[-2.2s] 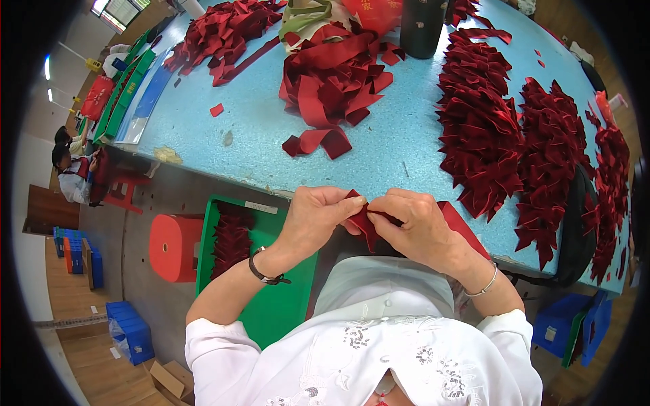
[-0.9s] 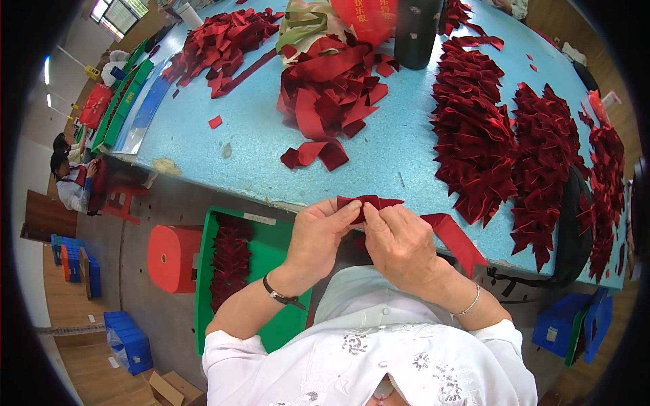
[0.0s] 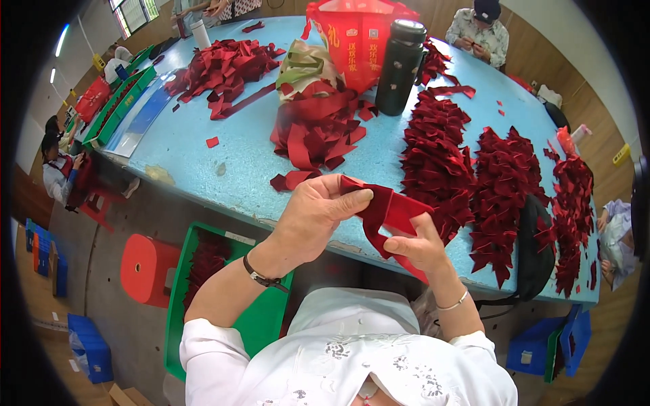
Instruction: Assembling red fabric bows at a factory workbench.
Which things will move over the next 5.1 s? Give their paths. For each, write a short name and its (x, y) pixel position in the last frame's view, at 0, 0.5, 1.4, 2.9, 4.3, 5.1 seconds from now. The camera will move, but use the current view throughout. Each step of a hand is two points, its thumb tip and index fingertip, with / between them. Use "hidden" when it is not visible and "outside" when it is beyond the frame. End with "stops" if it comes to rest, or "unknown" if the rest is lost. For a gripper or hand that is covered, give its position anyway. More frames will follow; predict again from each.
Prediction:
red velvet ribbon: (382, 208) (392, 219) (312, 293) (303, 295) (317, 268) (327, 256)
left hand: (365, 189)/(369, 187) (382, 211)/(380, 206) (294, 302)/(295, 288) (293, 294)/(294, 282) (311, 263)/(314, 254) (320, 258)/(322, 247)
right hand: (383, 239)/(379, 210) (353, 246)/(357, 218) (340, 287)/(330, 265) (343, 280)/(346, 284) (339, 263)/(340, 260) (348, 253)/(350, 246)

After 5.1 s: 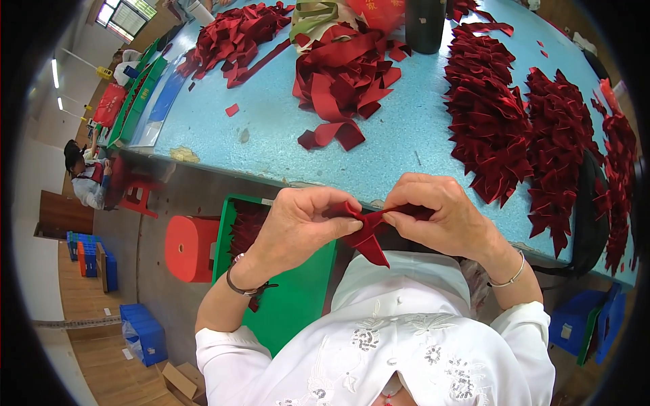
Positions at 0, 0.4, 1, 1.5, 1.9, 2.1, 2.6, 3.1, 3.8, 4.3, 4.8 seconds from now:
red velvet ribbon: (366, 223) (369, 197) (376, 184) (373, 190) (375, 190) (385, 186) (388, 182) (411, 197) (433, 193) (440, 177) (436, 178)
left hand: (357, 225)/(358, 211) (363, 195)/(354, 178) (362, 183)/(352, 169) (373, 193)/(355, 168) (380, 191)/(355, 168) (381, 190)/(361, 166) (378, 171)/(361, 158) (402, 184)/(381, 162) (426, 183)/(423, 166) (441, 179)/(437, 157) (435, 188)/(427, 158)
right hand: (391, 218)/(392, 210) (386, 208)/(388, 198) (392, 213)/(383, 194) (401, 203)/(395, 193) (403, 205)/(396, 195) (400, 216)/(393, 202) (393, 233)/(392, 216) (429, 201)/(434, 183) (447, 181)/(437, 184) (451, 178)/(448, 177) (453, 172)/(444, 176)

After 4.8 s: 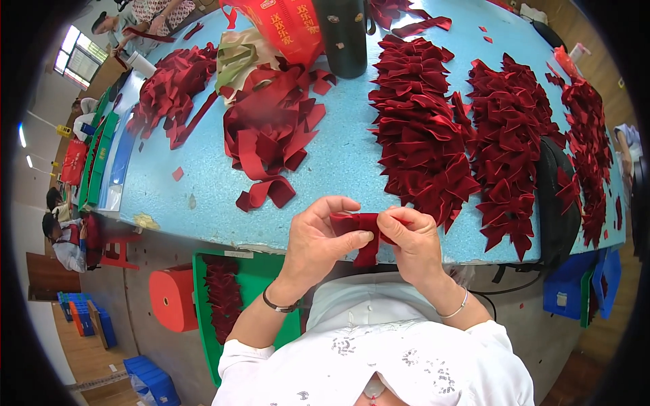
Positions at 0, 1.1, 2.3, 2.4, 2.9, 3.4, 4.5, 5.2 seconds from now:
red velvet ribbon: (366, 226) (376, 221) (350, 226) (356, 225) (367, 226) (374, 221) (382, 224) (378, 230)
left hand: (366, 237)/(355, 207) (367, 241)/(359, 225) (350, 224)/(348, 219) (351, 223)/(349, 219) (367, 232)/(360, 224) (368, 258)/(360, 236) (344, 299)/(345, 285) (337, 312)/(341, 299)
right hand: (382, 217)/(374, 222) (387, 217)/(383, 212) (362, 217)/(355, 218) (361, 217)/(353, 217) (378, 220)/(366, 224) (390, 207)/(378, 210) (399, 195)/(391, 208) (392, 203)/(382, 209)

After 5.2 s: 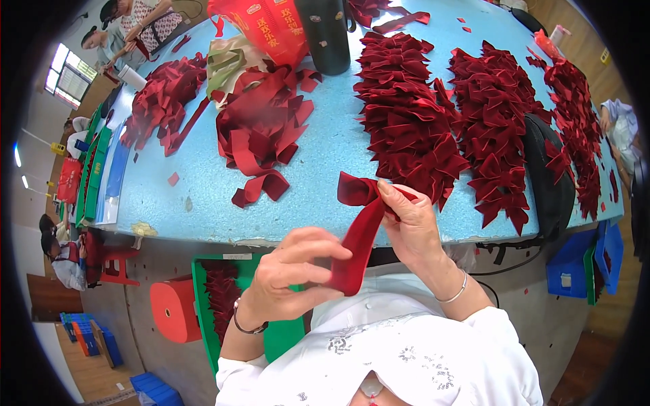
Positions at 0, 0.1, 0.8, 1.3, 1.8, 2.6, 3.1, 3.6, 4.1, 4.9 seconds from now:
red velvet ribbon: (372, 208) (373, 204) (376, 203) (373, 204) (366, 215) (344, 214) (342, 221) (339, 225) (342, 230) (345, 203)
left hand: (339, 296)/(341, 281) (336, 292)/(338, 271) (375, 252)/(373, 232) (358, 253)/(373, 248) (357, 270)/(362, 255) (345, 253)/(340, 239) (341, 258)/(334, 238) (319, 233)/(328, 221) (337, 244)/(334, 237) (316, 231)/(331, 211)
right hand: (384, 182)/(375, 189) (388, 178)/(378, 184) (385, 189)/(376, 193) (383, 186)/(375, 192) (372, 198)/(363, 200) (356, 206)/(349, 216) (356, 215)/(344, 222) (354, 237)/(344, 231) (357, 220)/(345, 232) (361, 191)/(350, 208)

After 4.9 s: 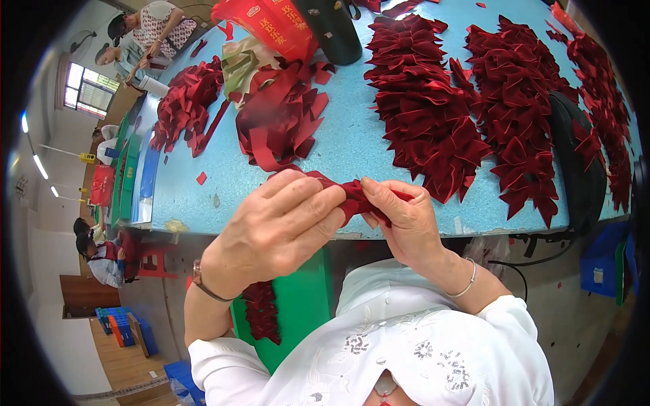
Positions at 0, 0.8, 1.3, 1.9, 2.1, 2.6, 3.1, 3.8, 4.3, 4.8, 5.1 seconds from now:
red velvet ribbon: (350, 198) (343, 205) (339, 210) (344, 186) (345, 186) (343, 179) (350, 174) (363, 178) (359, 186) (358, 186) (355, 189)
left hand: (321, 228)/(331, 208) (323, 241)/(325, 224) (319, 247)/(316, 232) (322, 199)/(322, 175) (319, 211)/(324, 194) (316, 190)/(325, 181) (342, 194)/(337, 180) (358, 191)/(348, 181) (346, 193)/(341, 183) (341, 195)/(339, 186) (338, 199)/(335, 191)

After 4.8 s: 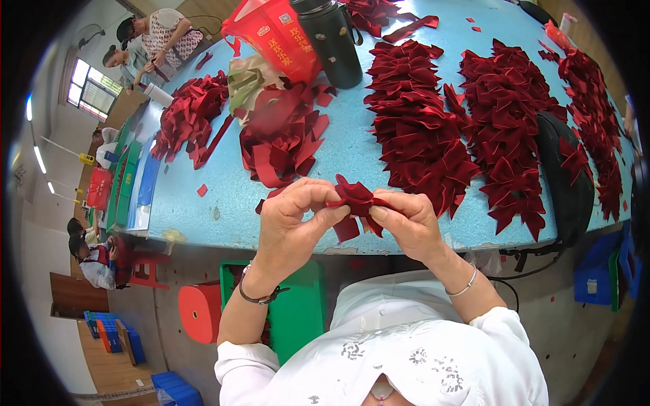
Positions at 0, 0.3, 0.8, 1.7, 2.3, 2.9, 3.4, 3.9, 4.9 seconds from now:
red velvet ribbon: (356, 202) (354, 205) (355, 206) (363, 203) (363, 206) (366, 207) (368, 208) (369, 209) (364, 206)
left hand: (341, 210)/(340, 201) (338, 213)/(336, 206) (338, 218)/(337, 208) (356, 218)/(352, 207) (351, 223)/(348, 214) (352, 229)/(354, 210) (358, 227)/(358, 211) stops
right hand: (374, 212)/(358, 209) (374, 212)/(357, 211) (374, 213)/(357, 215) (371, 216)/(363, 207) (373, 217)/(362, 207) (377, 214)/(367, 208) (375, 218)/(373, 213) (377, 220)/(373, 213) (374, 218)/(365, 201)

